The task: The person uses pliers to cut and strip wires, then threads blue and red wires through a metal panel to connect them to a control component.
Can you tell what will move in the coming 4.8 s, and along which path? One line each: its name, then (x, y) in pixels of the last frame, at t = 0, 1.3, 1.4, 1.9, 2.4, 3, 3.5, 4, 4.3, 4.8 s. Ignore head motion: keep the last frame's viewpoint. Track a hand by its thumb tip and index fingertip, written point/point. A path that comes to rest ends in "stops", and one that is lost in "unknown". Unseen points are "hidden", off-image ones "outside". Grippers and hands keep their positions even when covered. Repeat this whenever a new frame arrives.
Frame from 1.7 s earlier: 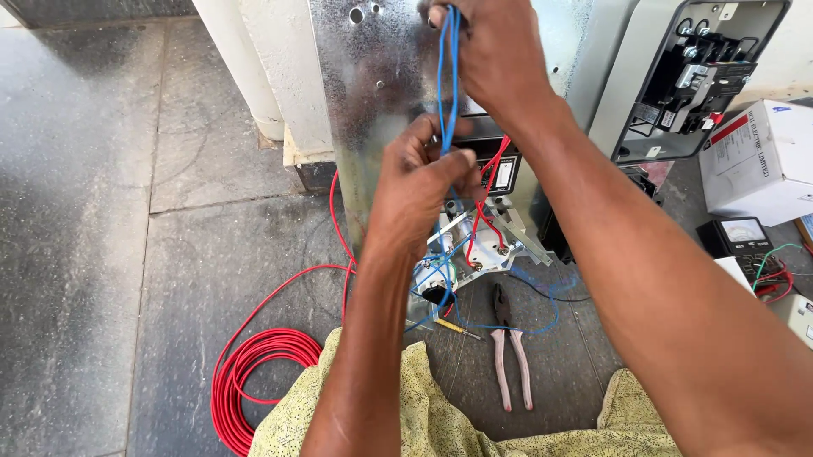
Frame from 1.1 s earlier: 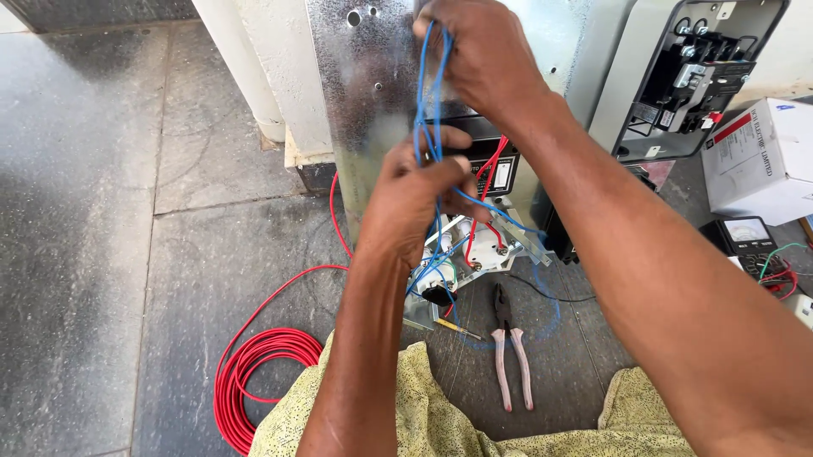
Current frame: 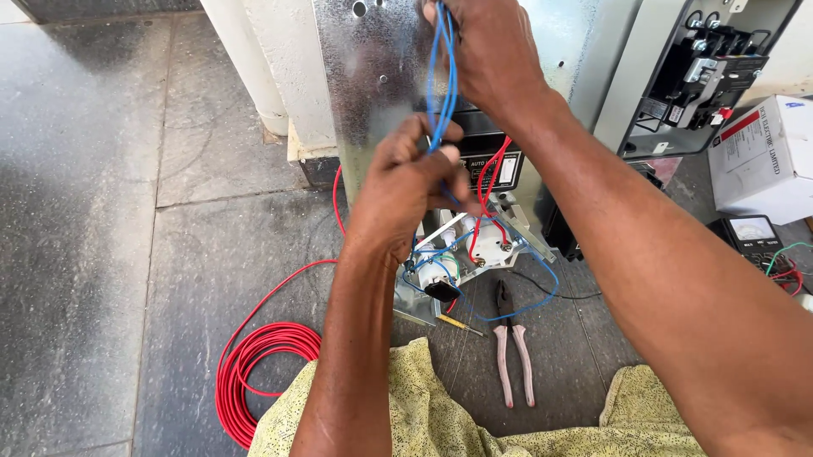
blue wires: (440, 124) (429, 127) (433, 128) (430, 104) (432, 119) (445, 125) (446, 124) (434, 127) (447, 122) (438, 122)
left hand: (454, 147)/(456, 133) (442, 144)/(452, 154) (444, 142)/(452, 156) (429, 134)/(449, 141) (440, 135)/(448, 141) (459, 146)/(461, 151) (422, 123)/(463, 140) (457, 147)/(456, 156) (469, 158)/(461, 158) (460, 148)/(469, 149)
right hand: (430, 19)/(435, 8) (438, 74)/(416, 38) (438, 62)/(418, 35) (420, 119)/(441, 131) (458, 35)/(449, 54) (460, 18)/(452, 35) (456, 22)/(454, 19) (458, 77)/(440, 41) (462, 37)/(451, 19) (455, 62)/(440, 40)

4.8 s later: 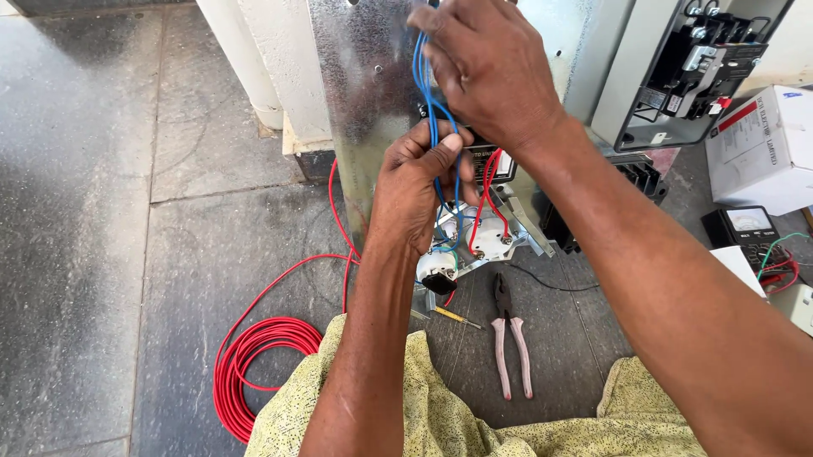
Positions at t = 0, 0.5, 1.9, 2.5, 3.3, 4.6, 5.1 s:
blue wires: (433, 112) (433, 110) (432, 125) (444, 131) (551, 122) stops
pair of red wires: (493, 165) (493, 165) (493, 165) (493, 165) (493, 165) (589, 120) (558, 84)
metal bracket with white meters: (467, 240) (467, 240) (467, 240) (473, 245) (502, 280) (520, 241) (509, 195)
left hand: (457, 138)/(466, 140) (446, 140)/(456, 143) (442, 154)/(455, 165) (444, 150)/(459, 165) (475, 284)/(441, 196) (533, 262)/(539, 203) (524, 212)/(525, 153)
right hand: (450, 49)/(435, 26) (448, 52)/(431, 29) (518, 116)/(520, 98) (503, 231)/(513, 191) (563, 225)/(546, 243) (568, 26)/(551, 38) (529, 6)/outside

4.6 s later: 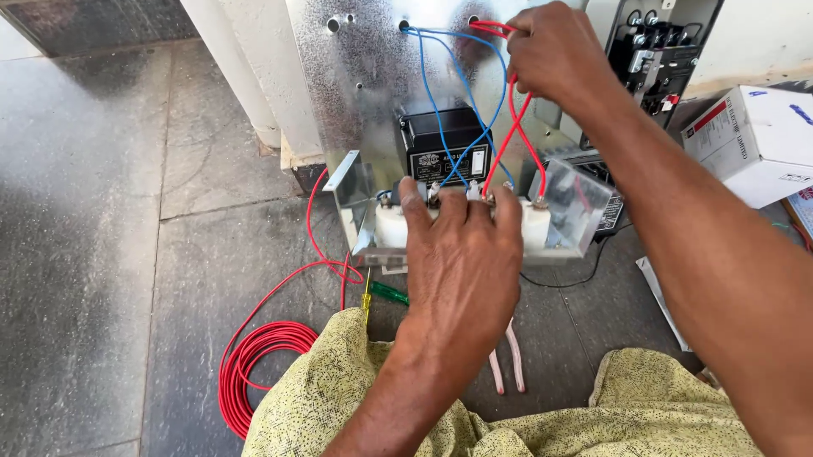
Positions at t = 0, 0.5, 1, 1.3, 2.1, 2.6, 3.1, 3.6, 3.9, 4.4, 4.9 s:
blue wires: (457, 104) (457, 104) (457, 104) (457, 104) (406, 26) (368, 21) (352, 40) (377, 32) (382, 28) (386, 30) (372, 18)
pair of red wires: (516, 114) (489, 87) (469, 66) (474, 59) (438, 50) stops
metal bracket with white meters: (467, 218) (454, 180) (448, 147) (442, 142) (438, 145) (435, 141) (419, 122) stops
left hand: (488, 242)/(491, 190) (477, 198)/(475, 147) (477, 163)/(473, 120) (472, 156)/(467, 116) (467, 157)/(463, 123) (471, 158)/(466, 113) (444, 144)/(450, 87) (452, 139)/(454, 90) (450, 142)/(453, 88) stops
right hand: (517, 41)/(506, 52) (483, 26)/(474, 21) (467, 38)/(455, 45) (494, 43)/(480, 60) (436, 51)/(461, 23) (422, 35)/(430, 33) (392, 42)/(383, 17) (400, 31)/(408, 23) (398, 25)/(405, 19) (401, 22)/(400, 19) (408, 21)/(405, 8)

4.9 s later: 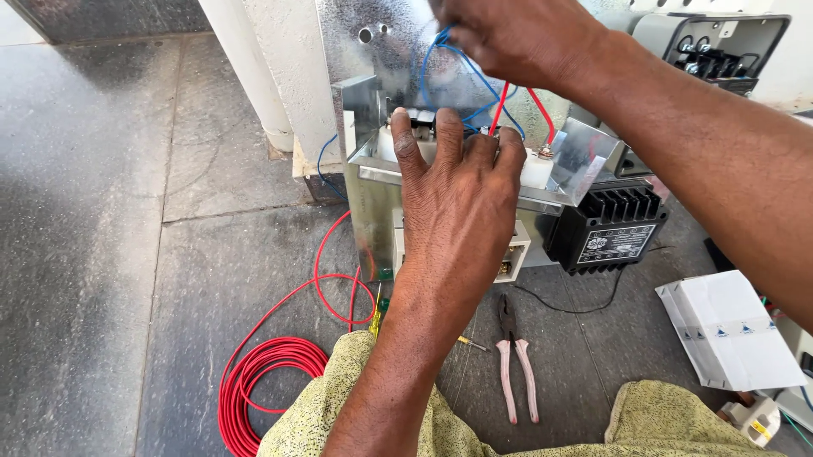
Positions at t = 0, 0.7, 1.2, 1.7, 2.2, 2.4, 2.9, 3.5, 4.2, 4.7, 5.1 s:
blue wires: (455, 70) (456, 67) (453, 65) (449, 72) (430, 97) (426, 103) (444, 108) (472, 85) (466, 84) (461, 100) (467, 94)
left hand: (489, 182)/(502, 127) (490, 178)/(501, 124) (497, 183)/(501, 129) (487, 171)/(490, 119) (491, 177)/(491, 125) (504, 192)/(500, 131) (508, 193)/(502, 131) (489, 177)/(493, 125) stops
right hand: (450, 44)/(447, 30) (465, 10)/(455, 16) (461, 45)/(466, 50) (448, 47)/(457, 62) (434, 75)/(415, 55) (436, 88)/(420, 85) (442, 60)/(424, 56) (452, 49)/(457, 33) (440, 58)/(452, 46) (440, 92)/(493, 62) (463, 62)/(476, 66)

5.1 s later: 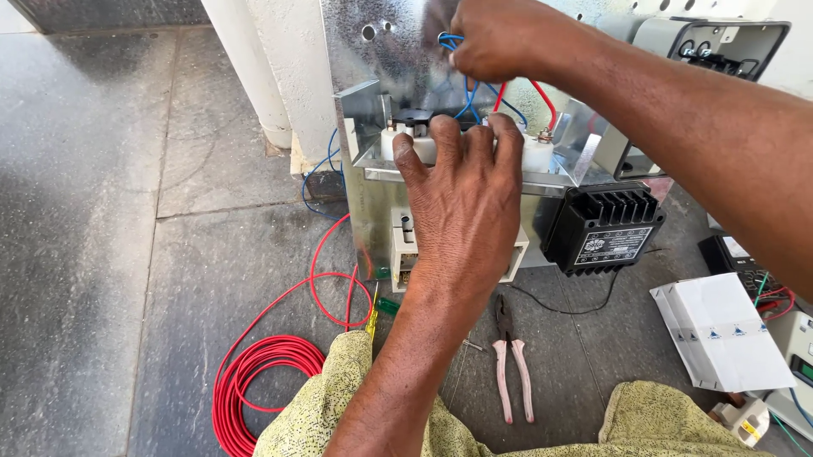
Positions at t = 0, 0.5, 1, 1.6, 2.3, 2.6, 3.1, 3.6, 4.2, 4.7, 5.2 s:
blue wires: (470, 91) (465, 79) (462, 86) (471, 83) (508, 75) stops
pair of red wires: (521, 94) (521, 94) (521, 94) (521, 94) (521, 94) (548, 74) (562, 70) (565, 82) (576, 86) stops
metal bracket with white meters: (466, 152) (468, 151) (468, 150) (469, 144) (453, 133) (482, 129) (495, 119) (519, 137) (518, 150) stops
left hand: (495, 173)/(493, 120) (499, 168)/(494, 116) (498, 167)/(493, 117) (496, 169)/(498, 112) (492, 152)/(495, 115) (511, 159)/(518, 130) (527, 145)/(527, 111) (542, 164)/(545, 123) (540, 179)/(542, 143) stops
right hand: (465, 60)/(479, 64) (448, 46)/(457, 53) (443, 64)/(464, 75) (452, 63)/(466, 64) (565, 81)/(541, 101) (538, 99)/(531, 90) (525, 57)/(537, 73) (538, 63)/(535, 71) (520, 70)/(532, 60) (522, 58)/(540, 69) (535, 42)/(536, 60)

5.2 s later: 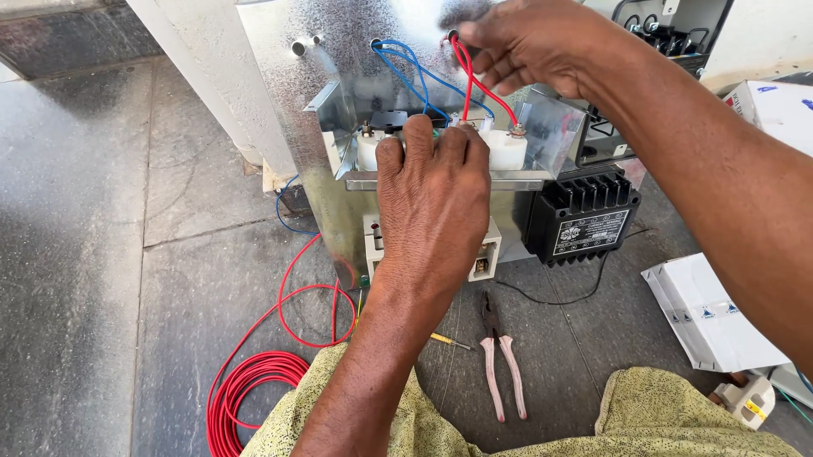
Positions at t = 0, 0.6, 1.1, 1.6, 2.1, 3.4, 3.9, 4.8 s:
pair of red wires: (471, 74) (479, 77) (468, 71) (494, 67) (485, 65) (480, 88) (487, 89) (485, 64)
left hand: (471, 173)/(467, 140) (482, 180)/(473, 153) (474, 174)/(470, 148) (476, 173)/(475, 142) (474, 170)/(470, 140) (476, 172)/(476, 147) (472, 167)/(472, 141) (471, 153)/(466, 136)
right hand: (461, 34)/(468, 52) (469, 40)/(478, 55) (454, 30)/(444, 34) (487, 25)/(474, 13) (458, 35)/(455, 37) (470, 46)/(465, 33) (452, 16)/(453, 31) (479, 18)/(477, 32)

